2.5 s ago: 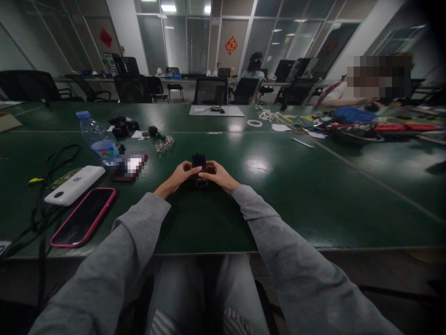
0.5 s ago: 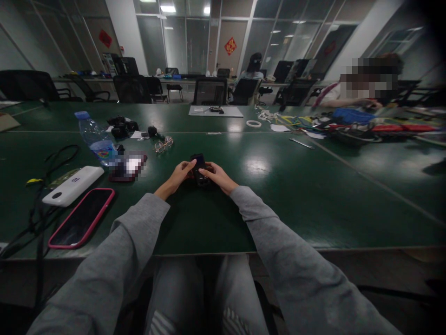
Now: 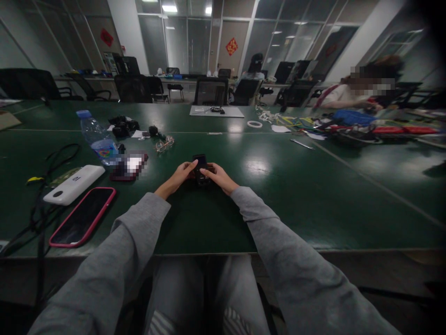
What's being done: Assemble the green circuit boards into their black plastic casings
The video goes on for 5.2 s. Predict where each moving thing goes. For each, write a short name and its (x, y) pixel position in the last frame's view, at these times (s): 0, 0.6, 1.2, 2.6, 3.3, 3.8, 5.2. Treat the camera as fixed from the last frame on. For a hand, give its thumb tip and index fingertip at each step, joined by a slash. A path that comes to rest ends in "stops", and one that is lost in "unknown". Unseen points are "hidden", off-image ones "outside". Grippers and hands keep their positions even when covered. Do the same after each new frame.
black plastic casing: (201, 165) (201, 165) (200, 168) (226, 149) (213, 164) stops
green circuit board with small screen: (203, 181) (203, 181) hidden (201, 170) stops
left hand: (198, 161)/(196, 167) (198, 162)/(199, 167) (188, 159)/(187, 171) (191, 164)/(187, 176) stops
right hand: (201, 169)/(202, 165) (201, 169)/(203, 165) (203, 167)/(203, 165) (220, 155)/(234, 141) (212, 171)/(216, 157) stops

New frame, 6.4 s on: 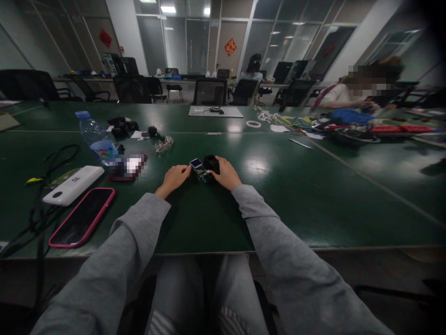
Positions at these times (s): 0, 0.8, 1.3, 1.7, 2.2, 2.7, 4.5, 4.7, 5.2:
black plastic casing: (212, 164) (212, 165) (211, 164) (209, 166) (211, 165) (217, 161) (387, 199) stops
right hand: (211, 171)/(215, 157) (211, 171)/(215, 157) (210, 172)/(213, 157) (208, 175)/(209, 159) (211, 170)/(215, 158) (217, 162)/(223, 156) unknown

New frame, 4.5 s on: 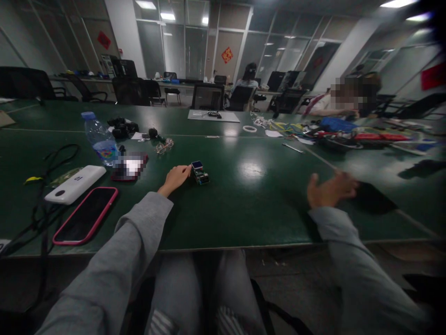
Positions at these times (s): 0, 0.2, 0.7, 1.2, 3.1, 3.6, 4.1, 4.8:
black plastic casing: (369, 198) (369, 198) (369, 198) (369, 198) (369, 198) (310, 177) (279, 167) (205, 174)
green circuit board with small screen: (200, 173) (200, 173) (202, 168) (204, 168) hidden hidden (280, 164) (202, 171)

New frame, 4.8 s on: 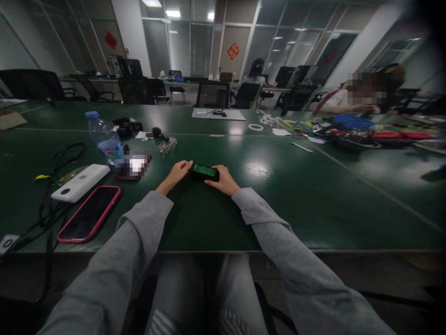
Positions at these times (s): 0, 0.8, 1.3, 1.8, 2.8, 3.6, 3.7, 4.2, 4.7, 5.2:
black plastic casing: (208, 174) (208, 169) (208, 167) (207, 169) (207, 170) (206, 169) (206, 170) (231, 154) (222, 164) (224, 164)
left hand: (193, 162)/(190, 170) (194, 168)/(191, 172) (195, 168)/(191, 172) (196, 168)/(192, 173) (197, 170)/(192, 174) stops
right hand: (206, 182)/(210, 169) (209, 175)/(211, 164) (215, 177)/(209, 161) (207, 177)/(207, 166) (209, 177)/(208, 165) (209, 178)/(208, 165) (209, 178)/(208, 165) (230, 160)/(236, 149) (223, 171)/(226, 160) (225, 164)/(229, 153)

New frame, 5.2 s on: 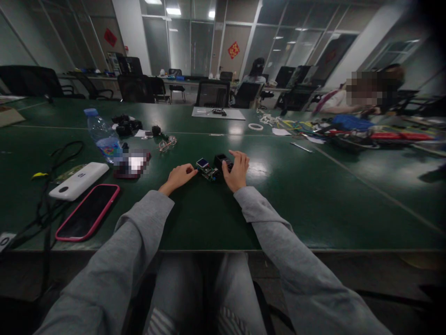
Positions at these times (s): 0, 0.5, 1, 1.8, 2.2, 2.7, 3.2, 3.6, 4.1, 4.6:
right hand: (225, 163)/(229, 152) (208, 177)/(208, 166) (208, 179)/(207, 166) (208, 179)/(207, 166) (206, 178)/(207, 165) (207, 177)/(207, 165) stops

